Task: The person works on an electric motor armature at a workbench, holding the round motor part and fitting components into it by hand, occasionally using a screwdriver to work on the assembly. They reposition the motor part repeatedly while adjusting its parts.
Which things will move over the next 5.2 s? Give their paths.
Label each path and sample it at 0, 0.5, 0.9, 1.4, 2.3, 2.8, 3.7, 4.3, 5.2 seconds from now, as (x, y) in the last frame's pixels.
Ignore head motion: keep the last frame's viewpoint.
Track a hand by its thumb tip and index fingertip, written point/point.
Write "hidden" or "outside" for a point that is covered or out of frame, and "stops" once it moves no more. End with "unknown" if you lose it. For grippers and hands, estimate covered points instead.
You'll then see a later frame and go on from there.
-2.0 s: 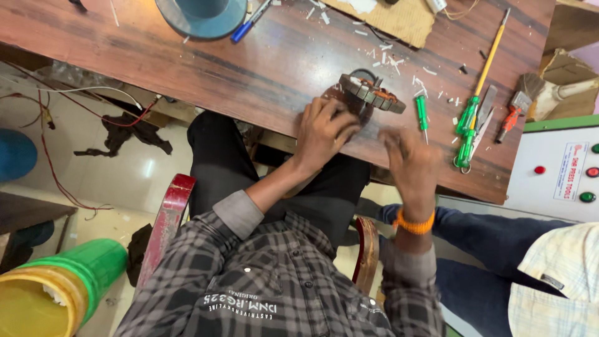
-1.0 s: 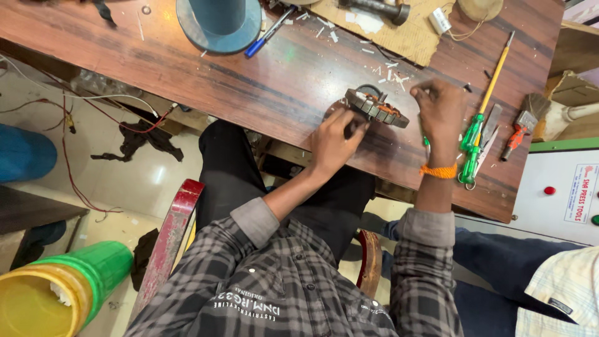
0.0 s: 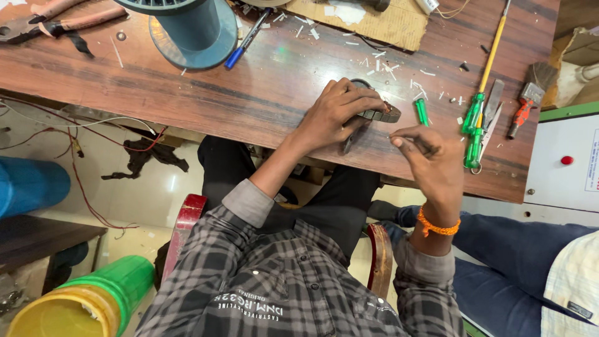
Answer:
round motor armature with copper windings: (373, 110) (373, 111) (372, 109) (365, 103) (369, 103) (373, 110) (364, 104) (364, 101) (369, 105)
left hand: (364, 123)/(381, 103) (366, 122)/(380, 104) (363, 132)/(381, 117) (365, 137)/(360, 130) (370, 118)/(363, 116) (370, 125)/(383, 77) (353, 136)/(359, 126) (360, 121)/(360, 123) (369, 132)/(363, 117)
right hand: (395, 140)/(394, 136) (386, 147)/(381, 138) (369, 149)/(364, 140) (386, 164)/(384, 156) (395, 86)/(397, 83) (396, 124)/(396, 121) (377, 164)/(374, 156) (380, 90)/(381, 85) (400, 81)/(403, 77)

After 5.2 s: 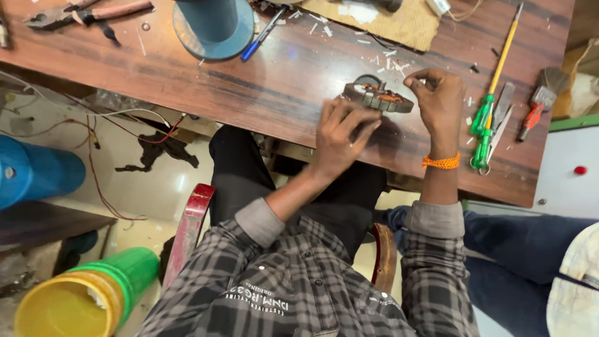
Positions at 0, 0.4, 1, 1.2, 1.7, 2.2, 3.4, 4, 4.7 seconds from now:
left hand: (377, 124)/(372, 109) (366, 111)/(389, 62) (360, 117)/(379, 97) (359, 115)/(379, 96) (349, 130)/(376, 120) (354, 128)/(366, 118) (372, 117)/(363, 107) (369, 117)/(387, 81) (372, 119)/(387, 98)
right hand: (410, 79)/(413, 76) (417, 101)/(417, 99) (387, 128)/(389, 122) (368, 135)/(373, 133) (365, 143)/(364, 139) (371, 148)/(373, 142) (392, 85)/(394, 84) (416, 102)/(418, 103) (392, 132)/(395, 128)

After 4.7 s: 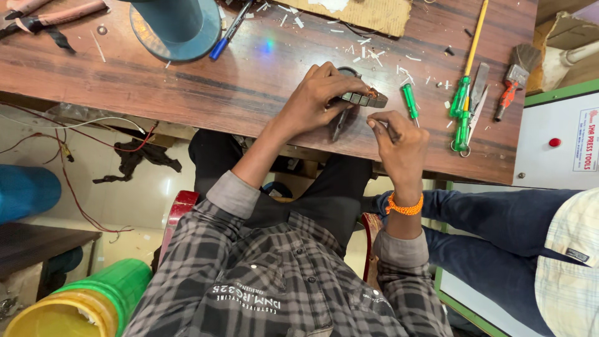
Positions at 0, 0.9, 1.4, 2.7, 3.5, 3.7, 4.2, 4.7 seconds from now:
round motor armature with copper windings: (359, 97) (359, 97) (358, 97) (349, 89) (359, 99) (357, 98) (355, 97) (351, 94)
left hand: (351, 110)/(363, 88) (351, 109)/(363, 89) (345, 120)/(364, 104) (345, 108)/(348, 109) (350, 109)/(356, 71) (339, 104)/(356, 62) (338, 117)/(363, 102) (340, 128)/(349, 116)
right hand: (372, 121)/(375, 118) (364, 124)/(363, 116) (357, 133)/(354, 123) (363, 77)/(365, 74) (396, 85)/(398, 84) (391, 105)/(391, 102) (349, 126)/(351, 127) (364, 153)/(363, 145)

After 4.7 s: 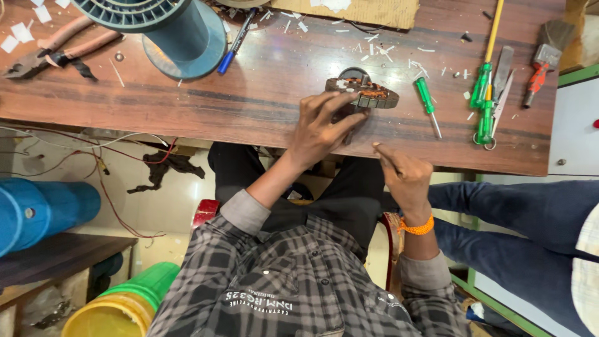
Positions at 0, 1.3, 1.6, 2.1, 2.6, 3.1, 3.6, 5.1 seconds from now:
left hand: (353, 129)/(362, 116) (362, 107)/(360, 112) (365, 104)/(362, 108) (366, 109)/(378, 80) (365, 110)/(373, 90) (361, 108)/(373, 83) (343, 125)/(366, 110) (355, 106)/(351, 107)
right hand: (380, 153)/(377, 145) (373, 72)/(376, 68) (391, 70)/(394, 67) (413, 98)/(415, 94) (398, 117)/(398, 110) (373, 128)/(370, 118) (370, 135)/(362, 122) (385, 72)/(388, 70)

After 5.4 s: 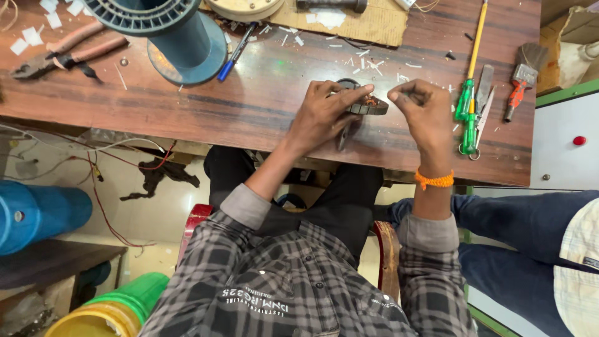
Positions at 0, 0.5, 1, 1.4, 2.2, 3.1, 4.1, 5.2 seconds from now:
round motor armature with copper windings: (360, 105) (359, 105) (352, 94) (352, 97) (349, 97) stops
left hand: (358, 122)/(367, 85) (351, 118)/(365, 96) (337, 104)/(354, 85) (333, 107)/(353, 90) (346, 113)/(355, 89) (339, 111)/(352, 88) (347, 120)/(348, 90) (341, 115)/(346, 93)
right hand: (390, 96)/(391, 96) (360, 125)/(361, 120) (355, 118)/(353, 115) (352, 125)/(350, 120) (344, 128)/(342, 123) (339, 130)/(338, 126) (333, 133)/(334, 129) (328, 134)/(329, 128)

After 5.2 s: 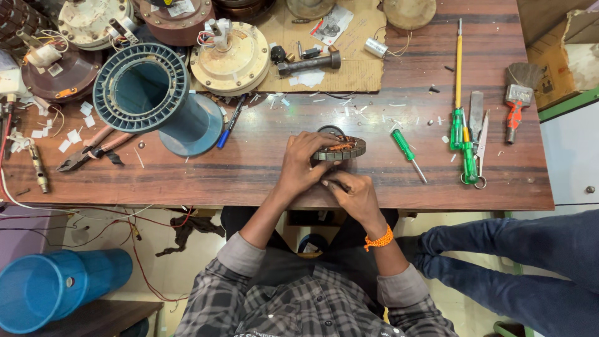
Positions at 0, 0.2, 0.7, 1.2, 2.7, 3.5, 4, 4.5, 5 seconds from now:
left hand: (335, 163)/(335, 144) (334, 163)/(336, 143) (332, 162)/(332, 140) (328, 163)/(331, 139) (315, 164)/(328, 147) (333, 174)/(330, 166) (335, 165)/(330, 166) (338, 155)/(334, 156) (339, 167)/(328, 125)
right hand: (327, 182)/(328, 176) (327, 182)/(328, 177) (329, 181)/(330, 175) (330, 182)/(328, 175) (337, 184)/(328, 177) (349, 189)/(346, 178) (342, 138)/(344, 135) (365, 113)/(372, 110) (384, 135)/(385, 135)

